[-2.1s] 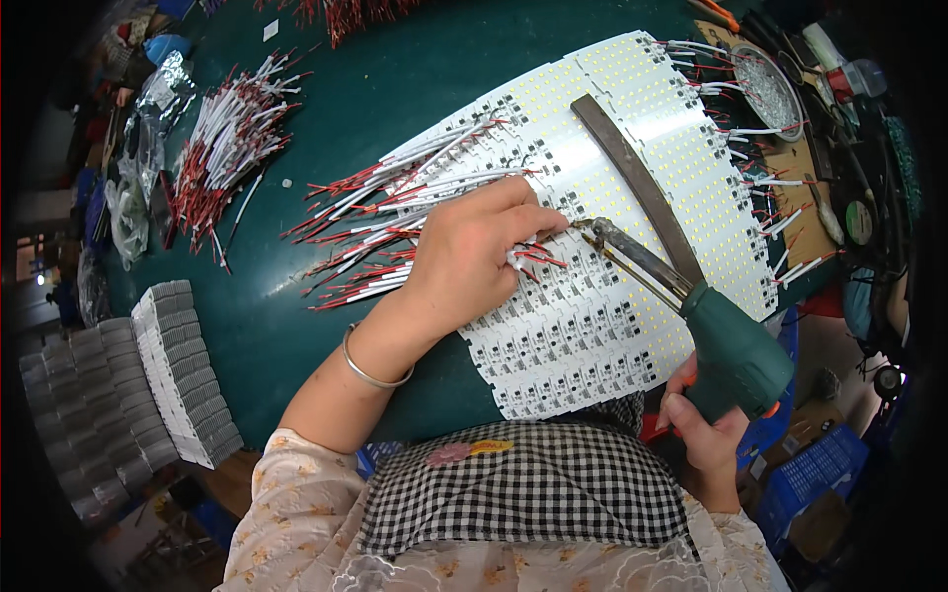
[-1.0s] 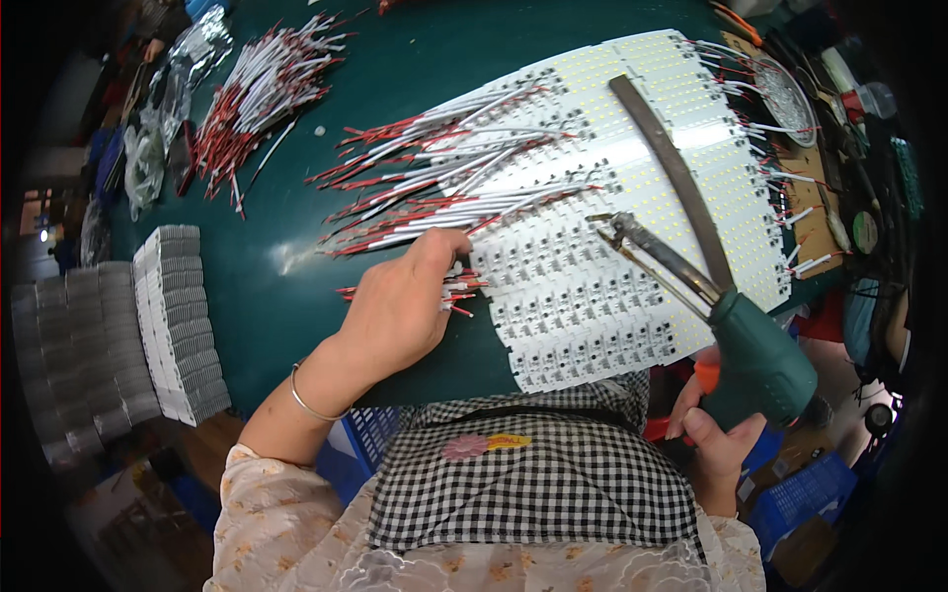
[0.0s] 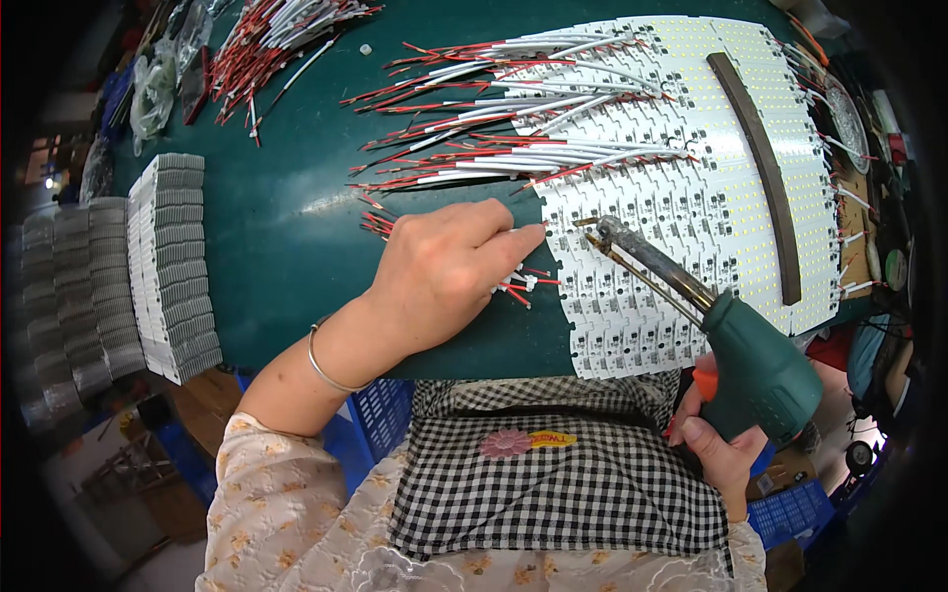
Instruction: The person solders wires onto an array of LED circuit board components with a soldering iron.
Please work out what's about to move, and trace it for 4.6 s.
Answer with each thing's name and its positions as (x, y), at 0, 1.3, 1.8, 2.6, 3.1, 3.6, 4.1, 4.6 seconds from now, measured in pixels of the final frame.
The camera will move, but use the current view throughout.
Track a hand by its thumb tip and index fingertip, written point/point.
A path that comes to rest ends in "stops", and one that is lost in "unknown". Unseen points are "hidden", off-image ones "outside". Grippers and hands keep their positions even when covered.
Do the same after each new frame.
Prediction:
green soldering gun: (742, 337) (740, 339) (716, 348) (783, 336) (782, 332) (770, 328) (741, 330) (736, 330)
small bunch of red and white wires: (471, 262) (467, 248) (468, 252) (475, 264) (488, 256) (498, 253) stops
left hand: (483, 257)/(532, 229) (480, 247)/(541, 232) (483, 255)/(543, 238) (499, 268)/(539, 247) (510, 248)/(543, 231) (508, 236)/(558, 225) stops
right hand: (679, 424)/(699, 350) (678, 429)/(696, 359) (660, 427)/(684, 368) (718, 419)/(737, 353) (710, 422)/(735, 348) (712, 409)/(733, 349) (681, 426)/(699, 357) (680, 414)/(703, 353)

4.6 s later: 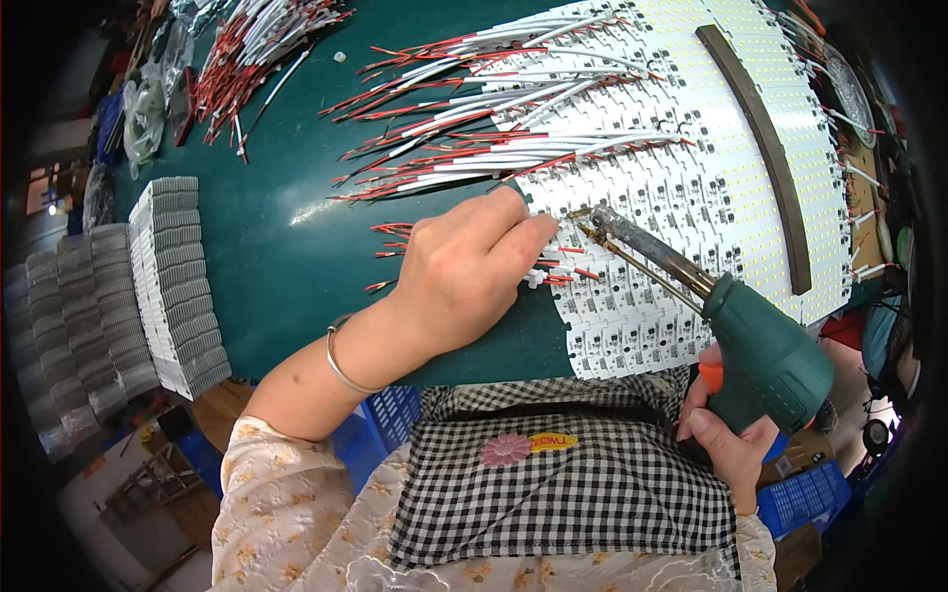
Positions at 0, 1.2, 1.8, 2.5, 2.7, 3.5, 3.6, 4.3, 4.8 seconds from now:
green soldering gun: (744, 323) (740, 321) (771, 315) (746, 343) (736, 341) (796, 338) (805, 335) (787, 331) (773, 324)
left hand: (501, 242)/(547, 223) (500, 243)/(543, 225) (502, 240)/(548, 221) (509, 249)/(551, 238) (510, 249)/(553, 238) (506, 255)/(550, 238) (508, 259)/(552, 239) (505, 235)/(562, 220) (510, 238)/(569, 216)
right hand: (684, 413)/(709, 347) (688, 409)/(710, 350) (701, 410)/(721, 343) (686, 435)/(708, 364) (678, 430)/(699, 376) (728, 424)/(752, 355) (737, 422)/(759, 354) (728, 418)/(749, 351) (718, 413)/(741, 344)

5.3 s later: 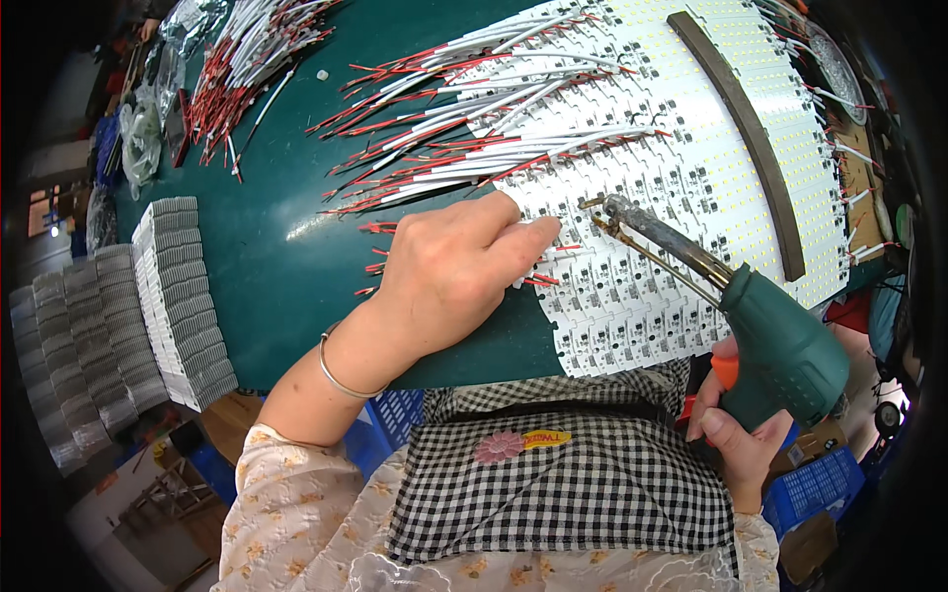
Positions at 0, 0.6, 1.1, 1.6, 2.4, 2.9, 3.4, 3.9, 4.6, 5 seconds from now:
green soldering gun: (760, 312) (747, 312) (731, 313) (772, 320) (735, 339) (733, 350) (813, 330) (783, 326) (768, 321) (756, 317)
left hand: (496, 244)/(546, 227) (489, 241)/(545, 222) (486, 246)/(545, 224) (490, 247)/(546, 222) (501, 253)/(549, 235) (506, 260)/(549, 235) (514, 258)/(552, 233) (511, 239)/(575, 206) (510, 245)/(562, 221) (510, 245)/(561, 218)
right hand: (705, 409)/(726, 337) (689, 415)/(707, 342) (678, 408)/(703, 341) (709, 409)/(738, 338) (678, 429)/(705, 371) (672, 434)/(692, 390) (737, 413)/(774, 335) (721, 410)/(749, 336) (706, 413)/(735, 340) (698, 412)/(726, 340)

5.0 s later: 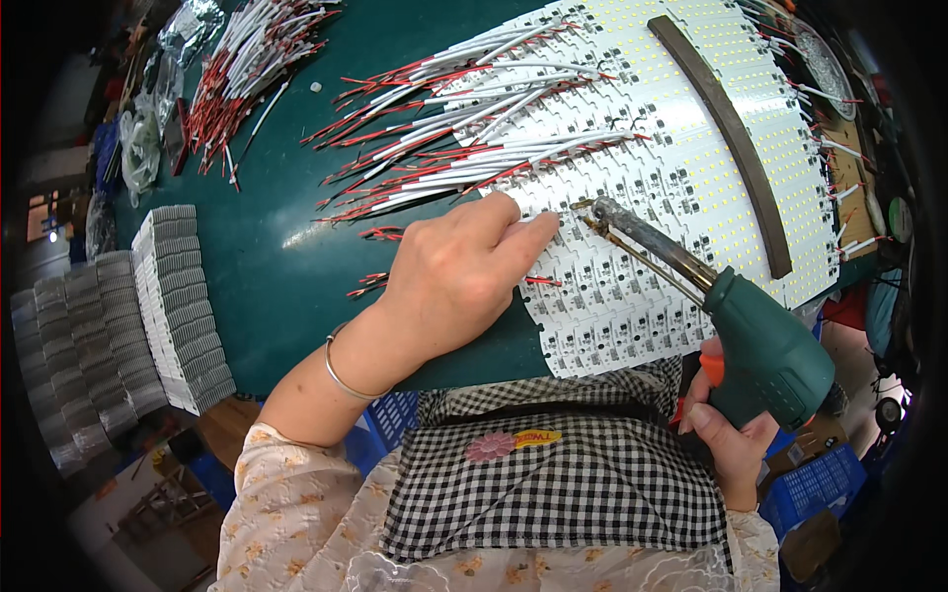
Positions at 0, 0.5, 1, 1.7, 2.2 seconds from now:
green soldering gun: (744, 315) (729, 312) (770, 308) (743, 338) (723, 346)
left hand: (497, 249)/(546, 223) (497, 255)/(549, 219) (518, 249)/(544, 222) (492, 244)/(552, 230) (501, 248)/(553, 233)
right hand: (687, 411)/(714, 339) (678, 407)/(699, 354) (714, 394)/(734, 328) (689, 425)/(710, 366) (672, 424)/(696, 374)

